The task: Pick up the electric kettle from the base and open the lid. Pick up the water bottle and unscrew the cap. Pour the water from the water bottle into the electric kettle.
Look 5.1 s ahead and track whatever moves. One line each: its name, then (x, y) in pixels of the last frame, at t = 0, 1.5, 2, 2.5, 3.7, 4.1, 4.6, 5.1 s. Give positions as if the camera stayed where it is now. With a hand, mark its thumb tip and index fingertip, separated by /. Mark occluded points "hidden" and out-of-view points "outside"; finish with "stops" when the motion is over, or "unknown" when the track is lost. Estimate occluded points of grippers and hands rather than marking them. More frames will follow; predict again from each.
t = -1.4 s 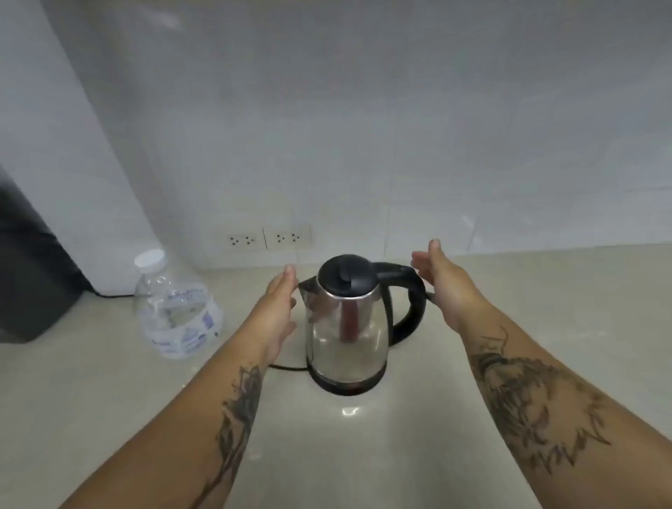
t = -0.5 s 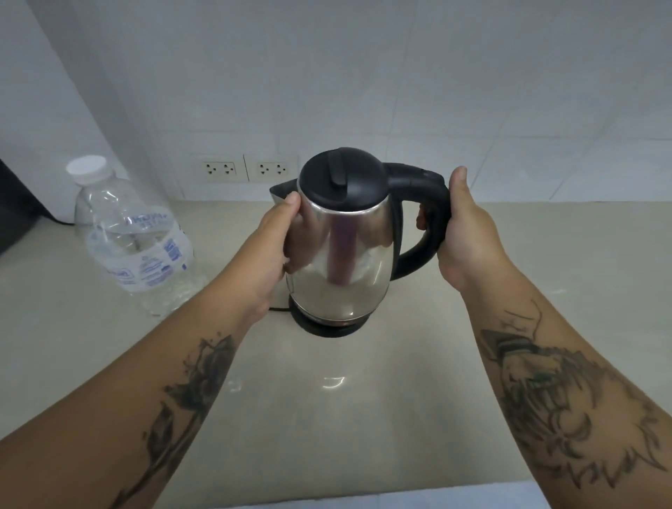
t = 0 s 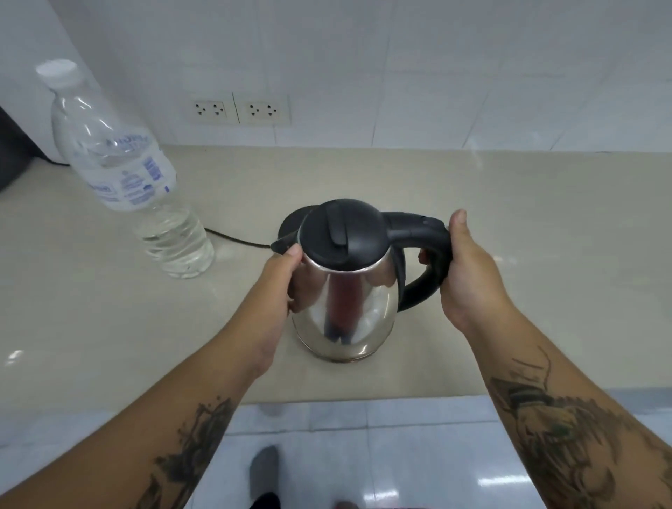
clear plastic water bottle: (134, 184) (134, 184) (134, 184) (134, 184) (145, 200) (148, 172) (181, 215) (178, 209)
white bottle cap: (59, 73) (59, 73) (59, 73) (59, 73) (60, 51) (365, 43) (474, 183) (473, 181)
left hand: (297, 248)/(316, 249) (296, 255)/(320, 267) (280, 248)/(288, 231) (126, 205)/(40, 164) (162, 227)/(133, 197) (153, 214)/(120, 165) (150, 256)/(156, 196) (143, 234)/(162, 185)
right hand: (456, 211)/(419, 235) (459, 224)/(447, 225) (557, 157)/(537, 138) (95, 5)/(111, 4) (63, 55)/(15, 49) (350, 51)/(344, 2) (470, 200)/(461, 149) (470, 195)/(462, 144)

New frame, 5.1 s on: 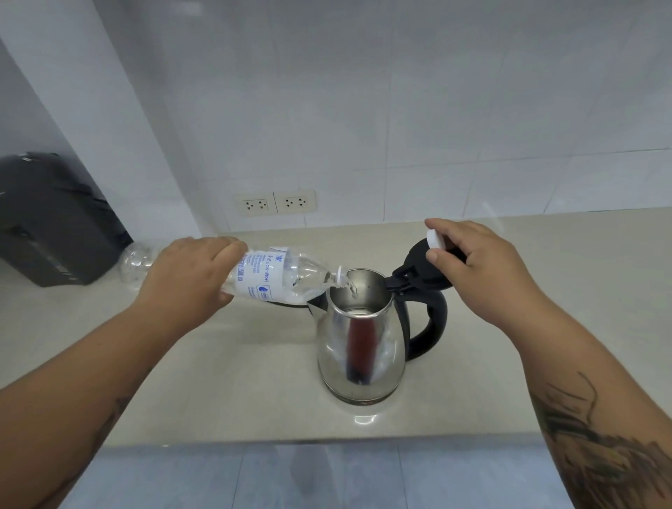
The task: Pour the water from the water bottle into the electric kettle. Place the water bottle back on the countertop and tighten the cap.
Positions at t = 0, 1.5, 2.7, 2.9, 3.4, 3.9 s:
clear plastic water bottle: (239, 273) (239, 268) (239, 266) (240, 270) (239, 264) (232, 254)
white bottle cap: (435, 240) (435, 241) (434, 242) (433, 238) (310, 178) (217, 179)
left hand: (216, 290)/(231, 257) (219, 288)/(234, 251) (221, 286)/(237, 249) (220, 291)/(235, 254) (246, 291)/(232, 254) (246, 274)/(224, 251)
right hand: (433, 249)/(424, 217) (432, 250)/(424, 220) (431, 251)/(424, 222) (429, 248)/(423, 221) (306, 188)/(300, 171) (214, 188)/(211, 179)

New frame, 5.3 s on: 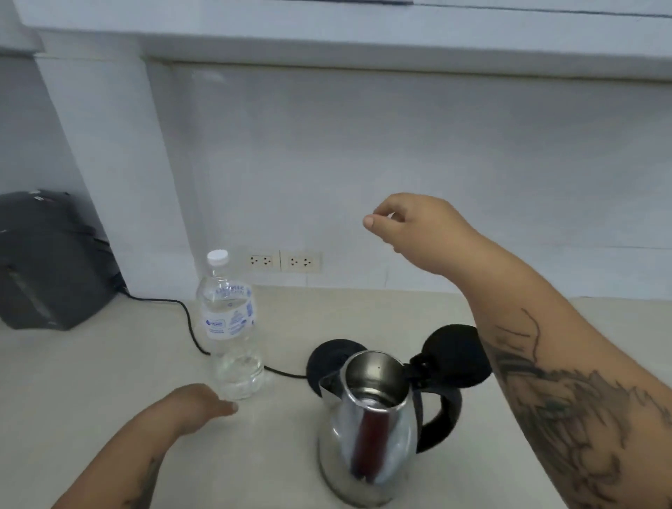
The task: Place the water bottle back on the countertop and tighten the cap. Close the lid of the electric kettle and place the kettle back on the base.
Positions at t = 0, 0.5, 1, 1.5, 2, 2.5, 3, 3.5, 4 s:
steel electric kettle with black lid and handle: (370, 428) (370, 428) (368, 424) (368, 427) (370, 425) (360, 374) (344, 341) stops
left hand: (240, 398)/(218, 405) (338, 364)/(347, 366) (328, 368)/(340, 362) (328, 369)/(343, 367) (325, 369)/(352, 371) (309, 314)/(340, 322) (299, 287)/(326, 299) (318, 290)/(330, 292) (318, 291)/(333, 292)
right hand: (366, 214)/(371, 221) (516, 346)/(498, 336) (414, 326)/(407, 302) (368, 364)/(357, 338) (461, 361)/(431, 387) (449, 303)/(420, 340) (414, 284)/(390, 309) (417, 286)/(394, 309) (418, 313)/(406, 287)

